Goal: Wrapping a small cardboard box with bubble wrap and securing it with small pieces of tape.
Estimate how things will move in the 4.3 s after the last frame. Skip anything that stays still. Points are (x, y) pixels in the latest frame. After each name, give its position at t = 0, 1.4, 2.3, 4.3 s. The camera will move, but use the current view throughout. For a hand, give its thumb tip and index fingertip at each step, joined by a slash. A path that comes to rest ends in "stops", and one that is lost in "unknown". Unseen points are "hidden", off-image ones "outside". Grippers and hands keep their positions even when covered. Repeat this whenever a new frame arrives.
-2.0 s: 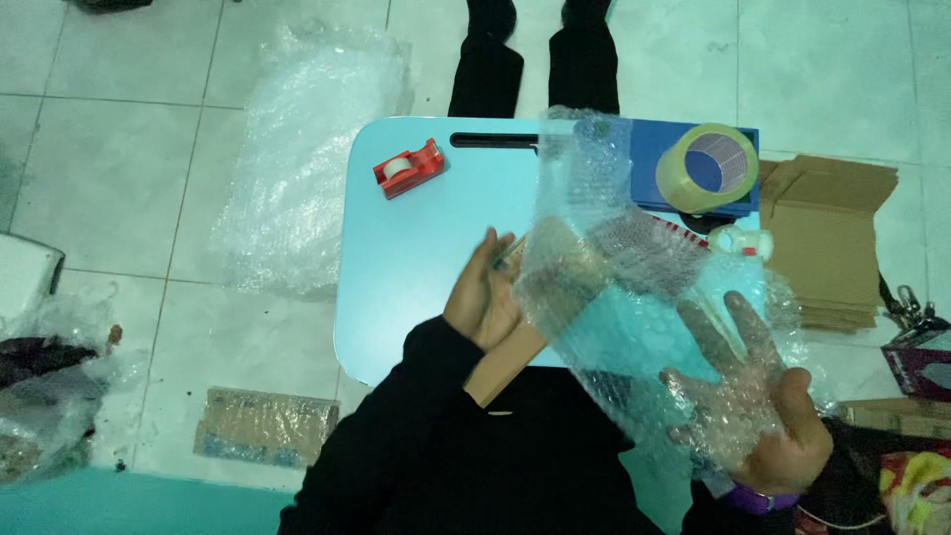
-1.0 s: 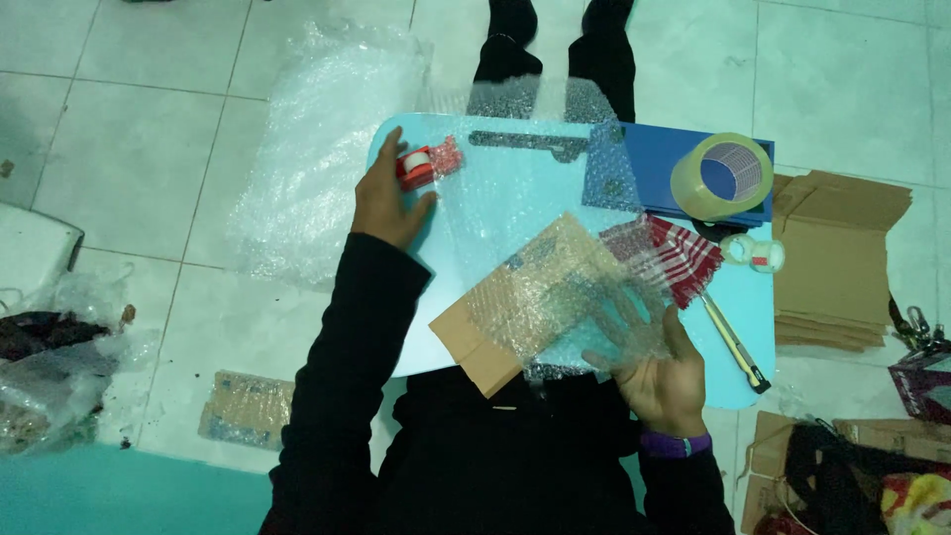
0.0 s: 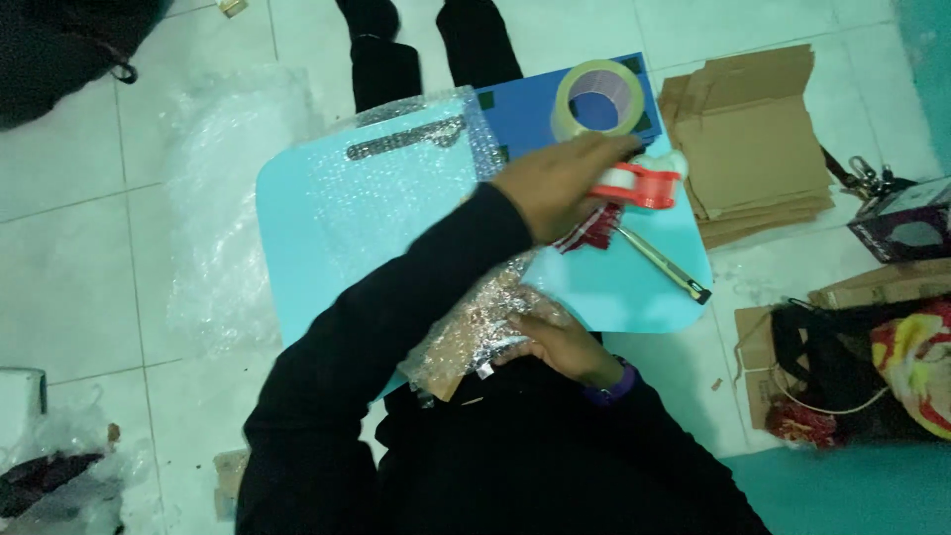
clear bubble wrap sheet: (423, 208) (418, 235) (395, 230) (394, 234)
small flat cardboard box: (473, 320) (469, 291) (457, 302) (708, 229)
red tape dispenser: (636, 184) (669, 198) stops
left hand: (602, 198)/(635, 140) (446, 355)/(419, 298) (341, 300)/(340, 277) (378, 291)/(355, 255)
right hand: (518, 316)/(505, 291) (500, 297)/(475, 302) (456, 395)/(438, 313) (766, 258)/(767, 224)

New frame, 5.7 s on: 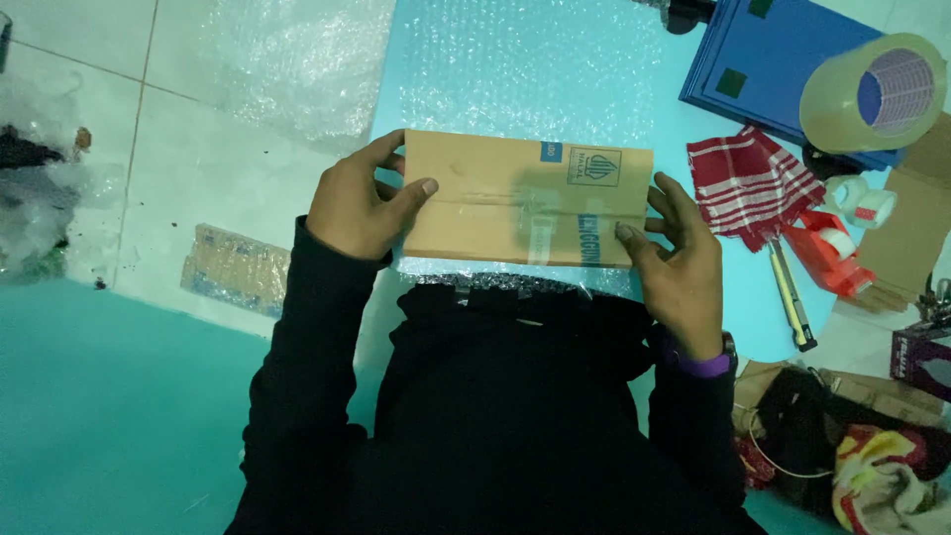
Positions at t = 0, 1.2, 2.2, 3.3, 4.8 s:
clear bubble wrap sheet: (528, 111) (528, 111) (535, 132) (540, 77) (559, 77)
small flat cardboard box: (526, 201) (535, 205) (540, 219) (541, 157) (603, 215)
left hand: (432, 183)/(404, 131) (443, 194)/(400, 132) (554, 312)/(585, 270) (499, 213)/(546, 174) (602, 257)/(628, 161)
right hand: (621, 230)/(659, 175) (620, 234)/(645, 189) (594, 316)/(604, 299) (627, 235)/(632, 209) (650, 281)/(667, 272)

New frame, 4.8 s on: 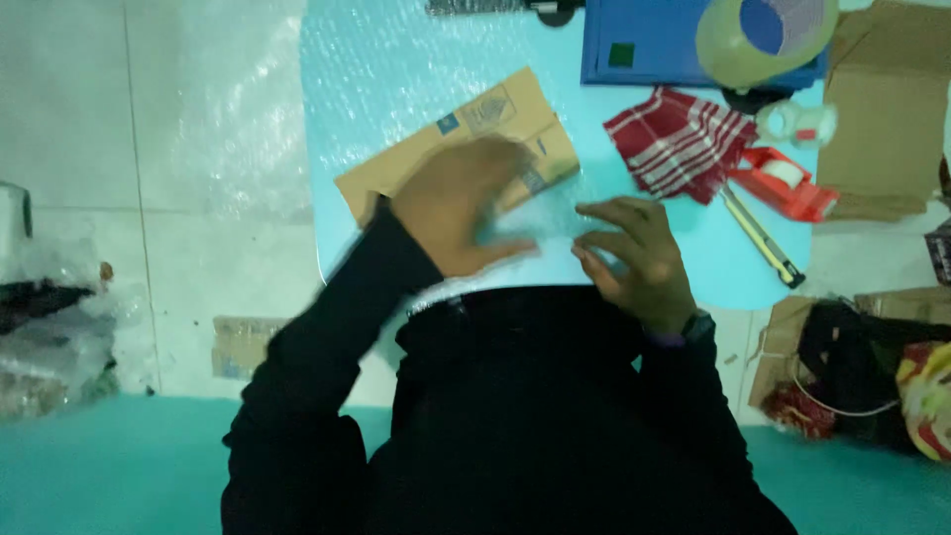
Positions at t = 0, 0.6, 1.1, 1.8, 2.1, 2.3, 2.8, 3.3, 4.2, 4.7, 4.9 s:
clear bubble wrap sheet: (438, 97) (438, 113) (434, 119) (431, 122) (431, 120) (439, 113) (426, 101) (432, 111) (444, 118) stops
left hand: (519, 241)/(516, 150) (553, 229)/(554, 220) (551, 228)/(551, 231) (544, 234)/(543, 238) (542, 237)/(545, 230) (538, 236)/(543, 215) (442, 287)/(434, 221) (512, 300)/(512, 244) (501, 256)/(504, 240) (498, 255)/(496, 249) (496, 254)/(499, 249)
right hand: (578, 254)/(586, 242) (575, 222)/(581, 202) (571, 231)/(568, 218) (596, 224)/(593, 216) (710, 196)/(698, 190) (695, 221)/(689, 213) (568, 259)/(563, 266) (521, 289)/(531, 275) (517, 263)/(522, 233) (514, 240)/(511, 226) (517, 239)/(514, 233)

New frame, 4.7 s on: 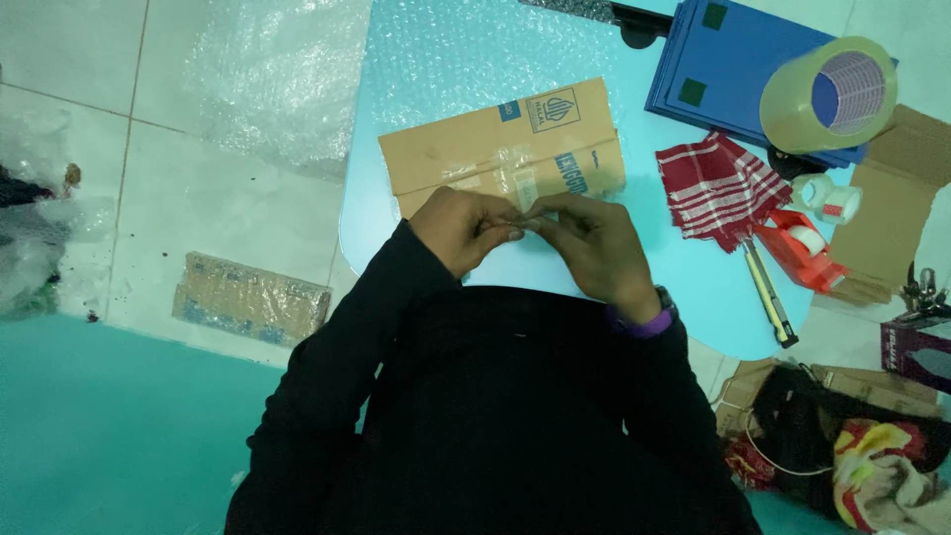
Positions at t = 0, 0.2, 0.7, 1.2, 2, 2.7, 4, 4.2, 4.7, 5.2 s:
clear bubble wrap sheet: (487, 82) (487, 81) (482, 82) (483, 86) (485, 77) (478, 62) (480, 93) (488, 86) (488, 92) (489, 82)
left hand: (516, 237)/(513, 230) (514, 235)/(516, 230) (506, 219)/(507, 221) (514, 223)/(515, 221) (513, 220)/(520, 220) (561, 203)/(520, 207) (512, 275)/(520, 220) (513, 259)/(517, 208) (509, 257)/(526, 224) (514, 254)/(531, 204)
right hand: (536, 224)/(534, 209) (540, 223)/(536, 217) (535, 228)/(552, 200) (524, 229)/(533, 214) (525, 229)/(535, 222) (528, 238)/(532, 230) (545, 258)/(544, 245) (549, 265)/(550, 253) (536, 264)/(546, 245) (538, 253)/(544, 250)

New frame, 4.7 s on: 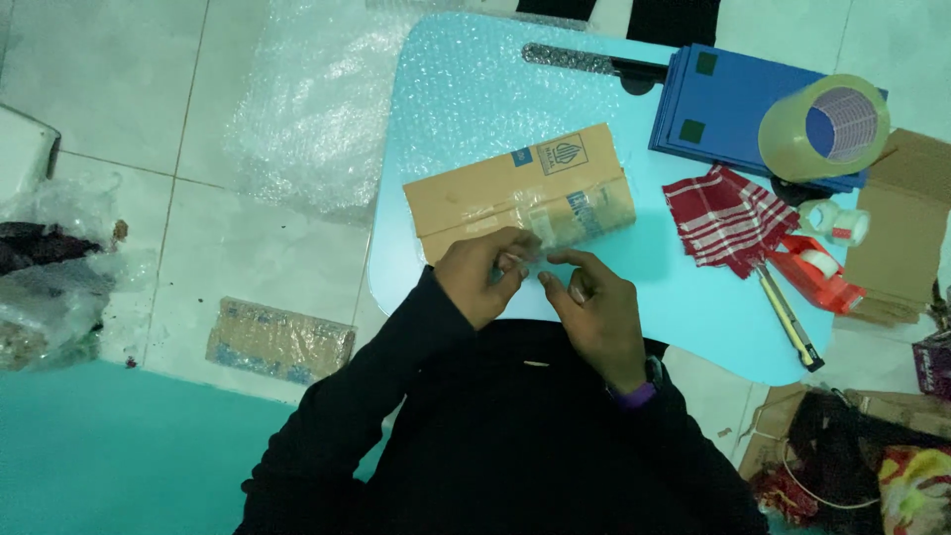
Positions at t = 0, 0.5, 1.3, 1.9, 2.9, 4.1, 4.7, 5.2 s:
left hand: (517, 273)/(532, 242) (521, 269)/(536, 222) (539, 265)/(549, 208) (489, 315)/(495, 226) (555, 320)/(571, 295) (548, 305)/(556, 293) (552, 309)/(570, 282) (544, 309)/(548, 294)
right hand: (543, 279)/(552, 261) (544, 268)/(550, 266) (557, 270)/(554, 282) (620, 279)/(636, 305) (595, 321)/(606, 308) (555, 332)/(574, 313) (541, 332)/(550, 314) (536, 324)/(540, 309)

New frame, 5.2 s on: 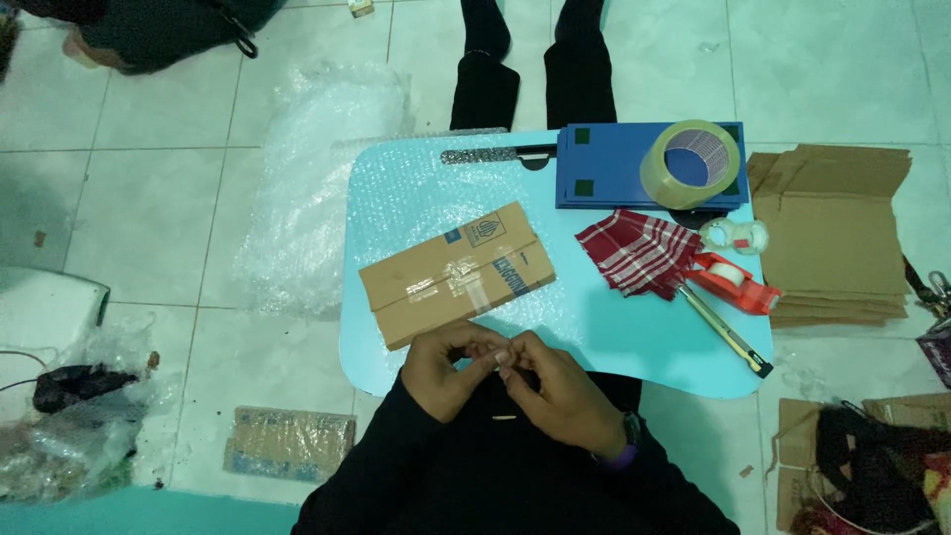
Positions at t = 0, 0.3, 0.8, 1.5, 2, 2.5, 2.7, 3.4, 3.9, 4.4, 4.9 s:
clear bubble wrap sheet: (438, 220) (438, 220) (438, 220) (452, 225) (441, 223) (446, 233) (446, 235) stops
left hand: (503, 358)/(507, 346) (504, 357)/(500, 345) (502, 362)/(502, 357) (464, 392)/(473, 353) (436, 379)/(447, 360) (425, 348)/(427, 343) (419, 327)/(417, 326) (424, 331)/(431, 316) (426, 336)/(436, 331) (421, 333)/(433, 329) (424, 327)/(430, 333)
right hand: (502, 373)/(504, 361) (505, 363)/(514, 348) (515, 364)/(517, 352) (581, 368)/(590, 365) (632, 403)/(637, 389) (571, 391)/(566, 378) (506, 372)/(502, 356) (428, 312)/(427, 307) (432, 322)/(427, 316) (425, 310)/(417, 289) (432, 336)/(433, 321)

